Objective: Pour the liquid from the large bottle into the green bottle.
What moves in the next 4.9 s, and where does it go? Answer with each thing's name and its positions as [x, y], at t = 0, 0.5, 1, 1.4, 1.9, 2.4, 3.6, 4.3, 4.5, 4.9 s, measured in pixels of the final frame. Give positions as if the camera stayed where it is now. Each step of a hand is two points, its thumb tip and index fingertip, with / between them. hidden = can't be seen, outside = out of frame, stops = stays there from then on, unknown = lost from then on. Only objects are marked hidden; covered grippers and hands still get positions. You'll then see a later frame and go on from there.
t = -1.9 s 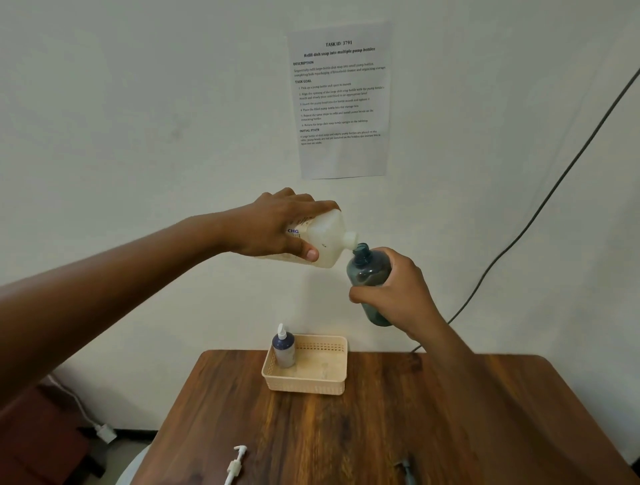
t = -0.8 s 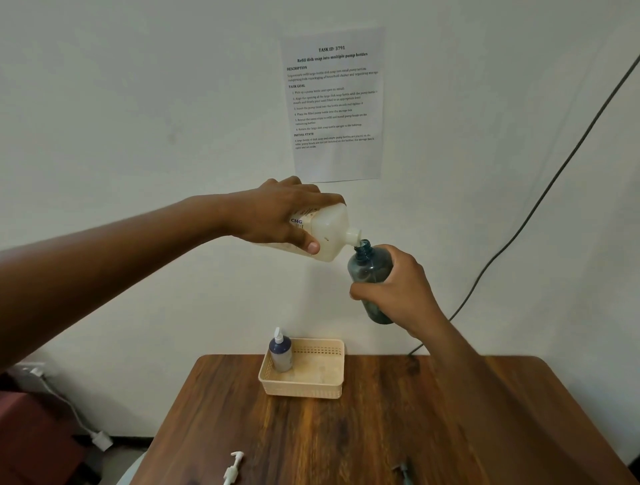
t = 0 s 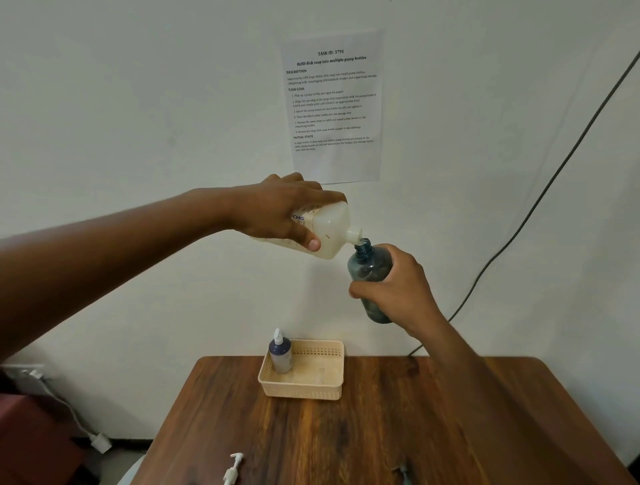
large translucent white bottle: [308, 229] [309, 228] [305, 220] [302, 214] [298, 210] [296, 209] [298, 204] stops
green bottle: [373, 280] [373, 280] [372, 273] [368, 269] [366, 266] stops
left hand: [322, 241]/[344, 200] [322, 241]/[345, 198] [320, 233]/[344, 191] [316, 227]/[340, 185] [312, 224]/[339, 181] [311, 225]/[336, 182] [313, 220]/[342, 178] stops
right hand: [351, 287]/[363, 253] [350, 287]/[363, 252] [350, 280]/[361, 246] [346, 276]/[357, 243] [343, 273]/[355, 238] [341, 273]/[354, 238] [342, 270]/[358, 233] stops

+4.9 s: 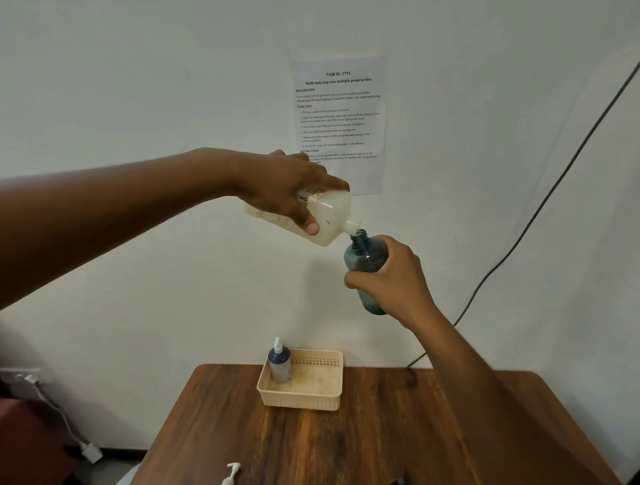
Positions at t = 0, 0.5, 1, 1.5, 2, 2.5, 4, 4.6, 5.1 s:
large translucent white bottle: [305, 211] [306, 207] [307, 202] [308, 200] [310, 198] [311, 196] [299, 230] [283, 319] [249, 419]
green bottle: [368, 271] [368, 271] [367, 270] [367, 270] [367, 270] [367, 270] [362, 273] [331, 311] [288, 395]
left hand: [321, 229]/[349, 194] [320, 226]/[351, 188] [320, 222]/[353, 186] [320, 219]/[355, 185] [321, 217]/[357, 184] [322, 216]/[360, 185] [323, 244]/[333, 200] [286, 316]/[285, 285] [233, 438]/[238, 400]
right hand: [347, 276]/[359, 243] [346, 275]/[359, 243] [345, 275]/[358, 240] [344, 274]/[358, 240] [344, 275]/[357, 240] [344, 275]/[358, 241] [338, 274]/[355, 245] [304, 315]/[323, 285] [261, 406]/[285, 368]

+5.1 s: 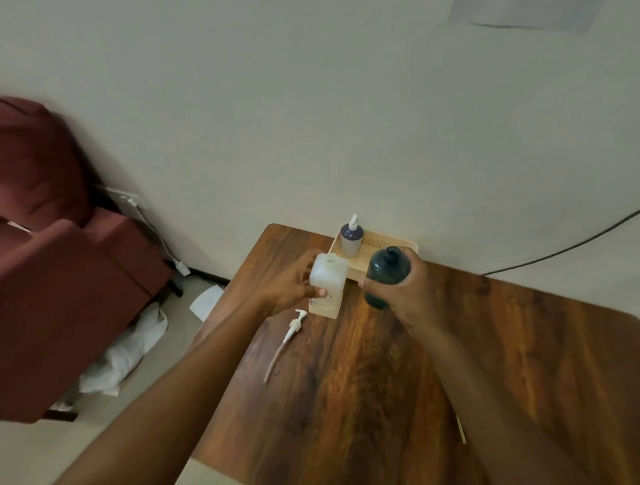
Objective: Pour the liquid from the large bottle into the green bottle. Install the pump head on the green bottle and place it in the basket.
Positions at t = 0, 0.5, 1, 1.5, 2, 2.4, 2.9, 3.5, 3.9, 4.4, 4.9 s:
large translucent white bottle: [328, 284] [306, 330] [306, 333] [301, 330] [301, 330] [301, 330] [301, 330] hidden hidden hidden hidden
green bottle: [386, 276] [362, 287] [379, 287] [501, 324] [571, 370] [552, 364] [489, 277] [482, 149] [482, 134] [482, 126] [497, 117]
green pump head with yellow tube: [460, 428] [460, 428] [460, 428] [460, 428] [483, 390] [465, 384] [437, 273] outside hidden hidden hidden
left hand: [318, 298]/[324, 266] [298, 347]/[299, 318] [309, 352]/[304, 309] [411, 338]/[389, 292] [473, 380]/[459, 367] [464, 375]/[458, 364] [404, 282]/[411, 269] [427, 91]/[441, 46] outside outside outside
right hand: [357, 279]/[384, 248] [335, 292]/[359, 263] [354, 291]/[377, 266] [470, 321]/[503, 300] [534, 363]/[571, 345] [518, 360]/[549, 342] [458, 276]/[488, 252] [448, 142]/[483, 105] [446, 129]/[483, 89] [447, 117]/[484, 74] [465, 96]/[505, 63]

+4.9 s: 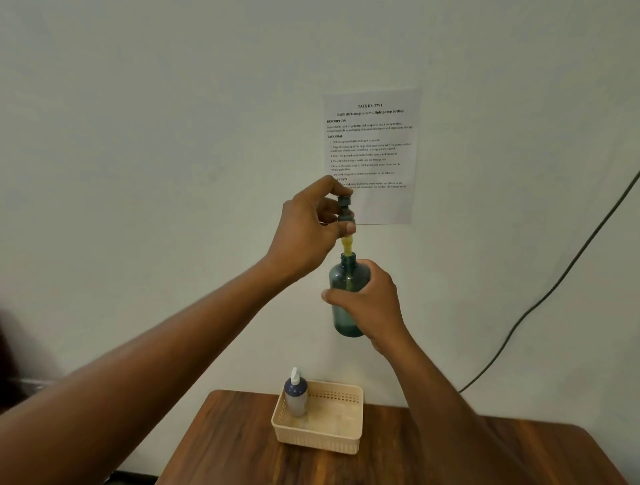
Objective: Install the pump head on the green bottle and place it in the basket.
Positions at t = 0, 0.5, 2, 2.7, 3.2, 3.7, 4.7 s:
green bottle: [350, 295] [356, 292] [363, 291] [368, 291] [367, 294] [361, 300] [331, 336]
green pump head with yellow tube: [346, 219] [353, 243] [364, 237] [369, 236] [366, 236] [361, 242] [333, 306]
left hand: [353, 224]/[348, 195] [359, 248]/[356, 221] [359, 247]/[350, 188] [363, 244]/[347, 185] [372, 253]/[360, 195] [363, 258]/[370, 212] [303, 314]/[296, 288]
right hand: [324, 286]/[346, 262] [329, 278]/[351, 257] [336, 278]/[358, 254] [340, 277]/[362, 252] [340, 282]/[361, 251] [347, 300]/[355, 262] [317, 340]/[332, 314]

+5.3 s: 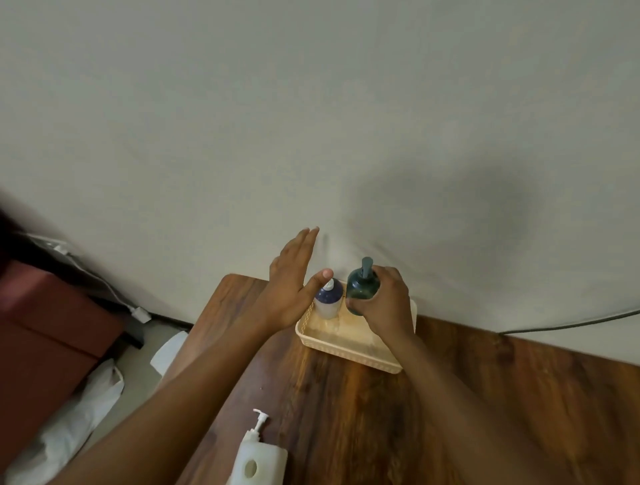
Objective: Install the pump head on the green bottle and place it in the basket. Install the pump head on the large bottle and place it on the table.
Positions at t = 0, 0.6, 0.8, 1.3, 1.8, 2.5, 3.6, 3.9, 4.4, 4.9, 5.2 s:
large translucent white bottle: [258, 466] [258, 466] [258, 466] [258, 466] [258, 466] [268, 455] [374, 438] [443, 449] outside outside outside
green bottle: [362, 289] [354, 299] [353, 299] [354, 305] stops
green pump head with yellow tube: [366, 269] [357, 288] stops
white pump head with tube: [253, 434] [253, 434] [253, 434] [253, 434] [253, 434] [253, 434] [303, 411] [366, 376] hidden hidden hidden
left hand: [332, 263]/[316, 229] [317, 288]/[303, 258] [313, 296]/[299, 265] [295, 331]/[273, 294] [230, 394]/[210, 355] [224, 412]/[215, 377] [307, 412]/[315, 394] [376, 378]/[377, 330] outside unknown
right hand: [345, 301]/[364, 272] [342, 309]/[358, 289] [341, 310]/[358, 289] [336, 345]/[372, 309] outside/[294, 397] outside/[274, 430] [344, 463]/[387, 405] [418, 478]/[466, 413] outside/[593, 471] outside outside

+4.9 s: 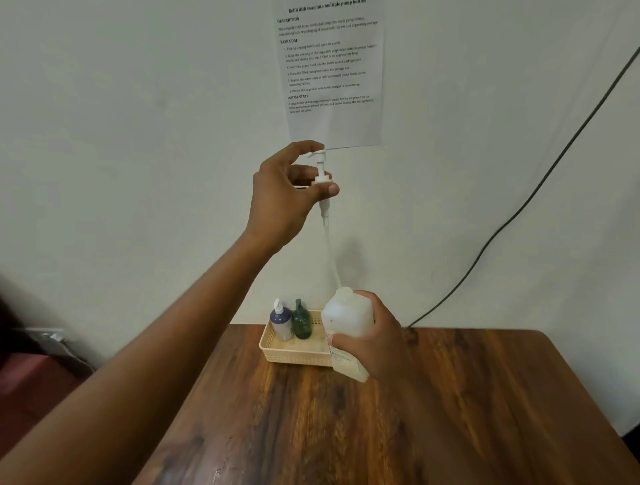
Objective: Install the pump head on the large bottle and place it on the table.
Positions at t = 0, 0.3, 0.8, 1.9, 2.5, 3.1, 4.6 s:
large translucent white bottle: [349, 333] [348, 322] [354, 284] [353, 260] [349, 253] [341, 246] [349, 266]
white pump head with tube: [322, 182] [335, 200] [348, 228] [344, 199] [343, 186] [337, 175] [345, 188]
left hand: [335, 188]/[322, 153] [348, 205]/[337, 168] [363, 235]/[350, 196] [358, 208]/[331, 170] [352, 197]/[348, 189] [341, 184]/[339, 176] [352, 194]/[360, 198]
right hand: [329, 340]/[351, 296] [327, 324]/[350, 282] [327, 278]/[359, 242] [327, 252]/[358, 218] [323, 246]/[352, 207] [318, 244]/[340, 198] [331, 261]/[336, 221]

